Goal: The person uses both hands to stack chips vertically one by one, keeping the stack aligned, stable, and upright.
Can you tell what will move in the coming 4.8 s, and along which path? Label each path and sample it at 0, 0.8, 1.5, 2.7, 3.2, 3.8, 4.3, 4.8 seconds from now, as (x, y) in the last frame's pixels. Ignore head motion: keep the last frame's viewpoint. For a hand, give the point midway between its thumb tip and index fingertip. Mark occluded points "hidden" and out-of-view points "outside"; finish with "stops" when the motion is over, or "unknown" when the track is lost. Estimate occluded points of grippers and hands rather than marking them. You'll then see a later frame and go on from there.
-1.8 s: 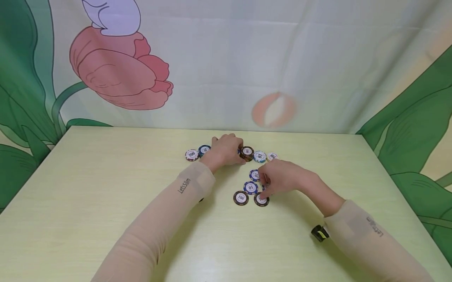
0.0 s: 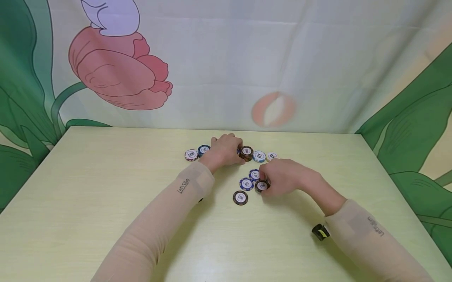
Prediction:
brown poker chip: (262, 186) (256, 165) (251, 153) (248, 151) stops
right hand: (256, 182) (249, 164) (245, 154) (245, 151) (243, 151) (247, 157) (241, 184) (236, 189)

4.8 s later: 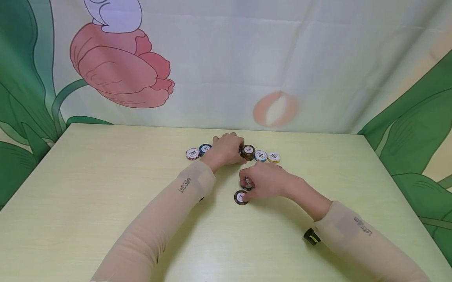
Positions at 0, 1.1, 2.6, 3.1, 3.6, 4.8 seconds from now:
brown poker chip: (241, 197) (243, 195) (253, 151) (251, 149) stops
right hand: (237, 189) (238, 191) (247, 152) (243, 150) (244, 150) (259, 157)

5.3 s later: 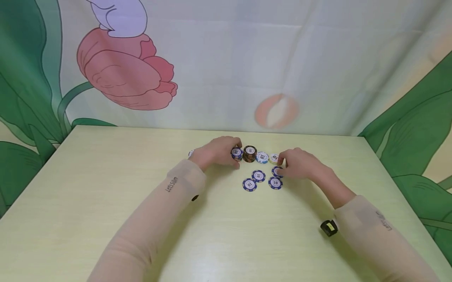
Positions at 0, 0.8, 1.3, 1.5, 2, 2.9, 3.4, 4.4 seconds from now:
blue poker chip: (278, 172) (277, 172) (278, 173) (278, 173) (270, 167) (241, 156) (237, 155) (236, 152)
right hand: (267, 166) (268, 171) (268, 171) (268, 171) (262, 166) (237, 156) (233, 155) (232, 154)

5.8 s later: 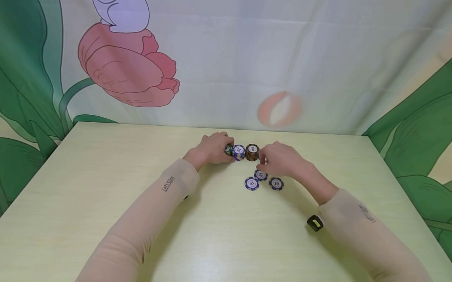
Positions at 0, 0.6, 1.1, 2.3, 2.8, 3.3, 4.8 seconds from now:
blue poker chip: (276, 183) (275, 183) (275, 183) (259, 171) (246, 162) (241, 156) (239, 150)
right hand: (252, 165) (266, 180) (269, 182) (254, 170) (242, 162) (236, 156) (235, 151)

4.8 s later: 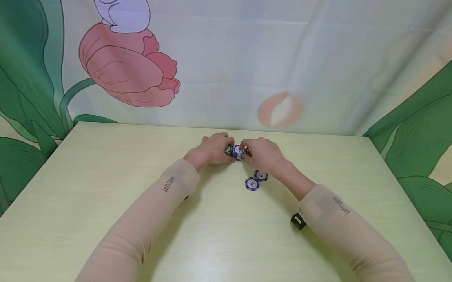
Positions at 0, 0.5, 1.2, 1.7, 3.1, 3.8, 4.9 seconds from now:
blue poker chip: (261, 175) (261, 175) (261, 175) (260, 175) (252, 165) (241, 153) (240, 149)
right hand: (236, 151) (237, 151) (252, 168) (254, 173) (246, 165) (237, 155) (235, 152)

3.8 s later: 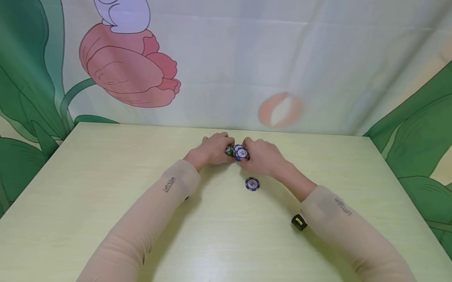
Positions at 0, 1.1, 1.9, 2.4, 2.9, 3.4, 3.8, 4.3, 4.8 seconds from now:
blue poker chip: (252, 184) (252, 184) (252, 184) (252, 184) (252, 183) (252, 183) (250, 179) (247, 161) (244, 153)
right hand: (237, 155) (235, 152) (236, 153) (244, 171) (245, 182) (247, 182) (245, 175) (241, 161) (238, 153)

